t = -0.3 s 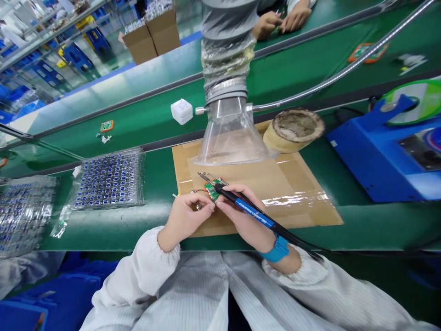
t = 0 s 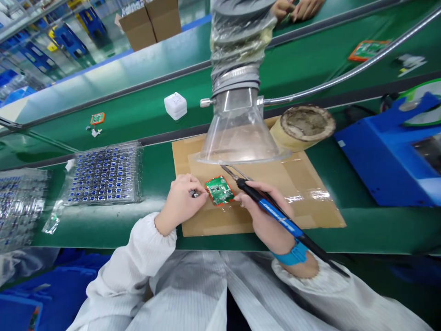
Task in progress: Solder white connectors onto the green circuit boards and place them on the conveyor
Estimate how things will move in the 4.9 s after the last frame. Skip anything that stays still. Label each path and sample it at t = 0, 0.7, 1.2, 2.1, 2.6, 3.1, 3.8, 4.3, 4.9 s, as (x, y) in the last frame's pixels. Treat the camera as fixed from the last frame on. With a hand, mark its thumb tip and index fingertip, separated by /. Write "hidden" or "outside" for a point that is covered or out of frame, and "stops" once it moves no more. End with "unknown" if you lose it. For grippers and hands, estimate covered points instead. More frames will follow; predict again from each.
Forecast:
blue and black soldering iron: (267, 206) (266, 217) (267, 219) (263, 220) (299, 211) hidden hidden hidden (295, 209)
green circuit board with orange rim: (220, 190) (220, 190) (219, 190) (220, 190) (219, 190) (203, 187) (161, 96) (151, 103) (196, 188)
left hand: (205, 195)/(206, 200) (203, 194)/(204, 200) (203, 193)/(204, 200) (203, 193)/(203, 200) (203, 193)/(204, 199) (192, 179)/(186, 181) (190, 113)/(191, 111) (145, 115)/(144, 114) (189, 175)/(183, 179)
right hand: (240, 195)/(245, 187) (242, 210)/(243, 205) (241, 211)/(242, 206) (241, 212)/(241, 206) (273, 200)/(274, 198) unknown

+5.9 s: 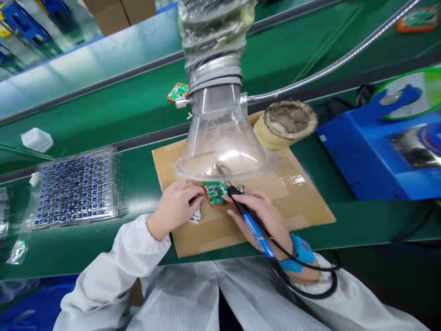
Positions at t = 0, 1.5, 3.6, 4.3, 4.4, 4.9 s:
blue and black soldering iron: (251, 222) (269, 222) hidden (227, 220) (227, 218) (231, 219)
green circuit board with orange rim: (217, 191) (219, 185) (66, 121) stops
green circuit board with orange rim: (178, 93) (178, 93) (169, 211) (195, 210) (195, 208) (196, 206)
left hand: (203, 196)/(205, 198) (202, 193)/(203, 198) (172, 189)/(165, 198) (99, 177)/(105, 171) (91, 176)/(97, 173) (128, 181)/(127, 184)
right hand: (231, 208)/(227, 198) (245, 214)/(246, 208) unknown

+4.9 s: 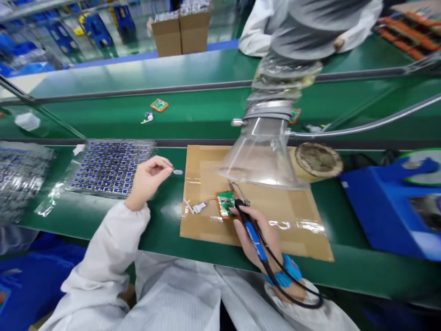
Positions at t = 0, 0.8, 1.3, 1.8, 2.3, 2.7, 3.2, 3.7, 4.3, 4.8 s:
blue and black soldering iron: (249, 228) (263, 220) (260, 221) (280, 242) (274, 237) (275, 239) (274, 238) (273, 239) (296, 246) (315, 242)
green circuit board with orange rim: (227, 204) (234, 197) (235, 199) (233, 199) (234, 199) (233, 199) (233, 199) (233, 199) (233, 199) (214, 174)
left hand: (169, 169)/(166, 171) (237, 217)/(230, 219) (221, 205)/(220, 212) (213, 202)/(212, 209) (214, 201)/(212, 207) (213, 201)/(212, 207) (214, 201)/(212, 208) (213, 201)/(212, 208) (214, 203)/(211, 208) (209, 158)/(206, 159)
right hand: (234, 221)/(238, 207) (235, 211)/(247, 202) (237, 211)/(245, 203) (254, 230)/(256, 223) (251, 225)/(253, 221) (253, 226)/(254, 221) (250, 225)/(252, 222) (250, 226)/(252, 222) (270, 231)/(274, 225) (285, 225)/(288, 223)

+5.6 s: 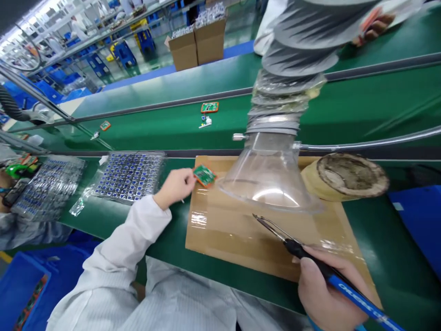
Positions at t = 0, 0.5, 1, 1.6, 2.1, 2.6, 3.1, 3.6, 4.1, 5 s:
blue and black soldering iron: (335, 280) (245, 252) (247, 247) (263, 252) (259, 247) (290, 267) (273, 261) (269, 262) (270, 263) (283, 266)
green circuit board with orange rim: (204, 175) (218, 219) (224, 215) (226, 217) (225, 216) (228, 218) (230, 218) stops
left hand: (193, 177)/(187, 184) (149, 177)/(150, 175) (153, 179)/(152, 182) (233, 241)/(227, 240) (228, 234)/(224, 237) (212, 216)/(211, 223) stops
right hand: (300, 255)/(303, 255) (232, 242)/(231, 224) (231, 237)/(235, 220) (233, 232)/(243, 224) (229, 231)/(240, 224) (259, 247)/(262, 238) (247, 245)/(249, 240) (245, 245)/(248, 242) (245, 246)/(248, 242) (255, 247)/(259, 242)

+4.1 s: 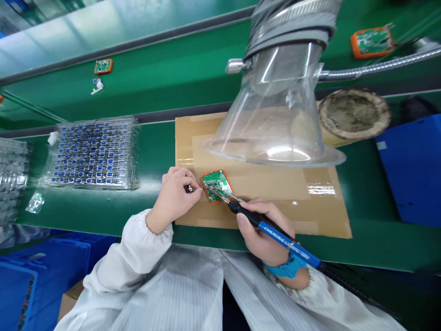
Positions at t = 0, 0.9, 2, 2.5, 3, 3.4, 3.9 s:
blue and black soldering iron: (265, 226) (277, 225) (313, 218) (301, 210) (294, 222) (259, 215) hidden
green circuit board with orange rim: (217, 186) (216, 187) (144, 73) stops
green circuit board with orange rim: (372, 42) (372, 42) (372, 42) (238, 81) (188, 95) (213, 195) hidden
left hand: (198, 189)/(198, 196) (198, 189)/(198, 196) (168, 72)/(163, 67) unknown
right hand: (237, 212)/(240, 209) (247, 211)/(251, 206) (281, 198)/(289, 195) (273, 195)/(285, 191) (267, 204)/(273, 200) (238, 207)/(243, 192) unknown

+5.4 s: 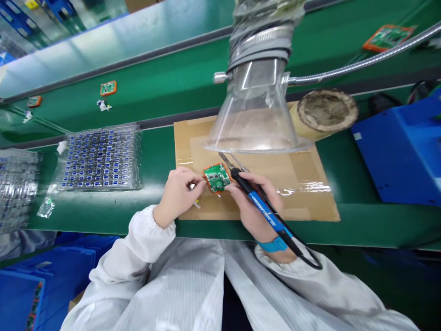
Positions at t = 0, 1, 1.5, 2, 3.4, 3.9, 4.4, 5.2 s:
blue and black soldering iron: (256, 199) (258, 207) (257, 207) (257, 209) (298, 206) (299, 203) (302, 208) (232, 208)
green circuit board with orange rim: (217, 177) (219, 180) (219, 181) (218, 181) (173, 167) (137, 86) stops
green circuit board with orange rim: (388, 39) (388, 39) (388, 39) (388, 39) (388, 39) hidden hidden (211, 180)
left hand: (206, 184)/(205, 189) (200, 182)/(199, 187) (200, 182)/(199, 187) (200, 182)/(198, 187) (174, 139)/(167, 142) unknown
right hand: (229, 188)/(237, 177) (235, 198)/(236, 195) (235, 199)/(236, 195) (235, 200)/(236, 195) (272, 193)/(278, 189) (277, 189)/(280, 182) (274, 192)/(279, 186) (220, 203)/(219, 188)

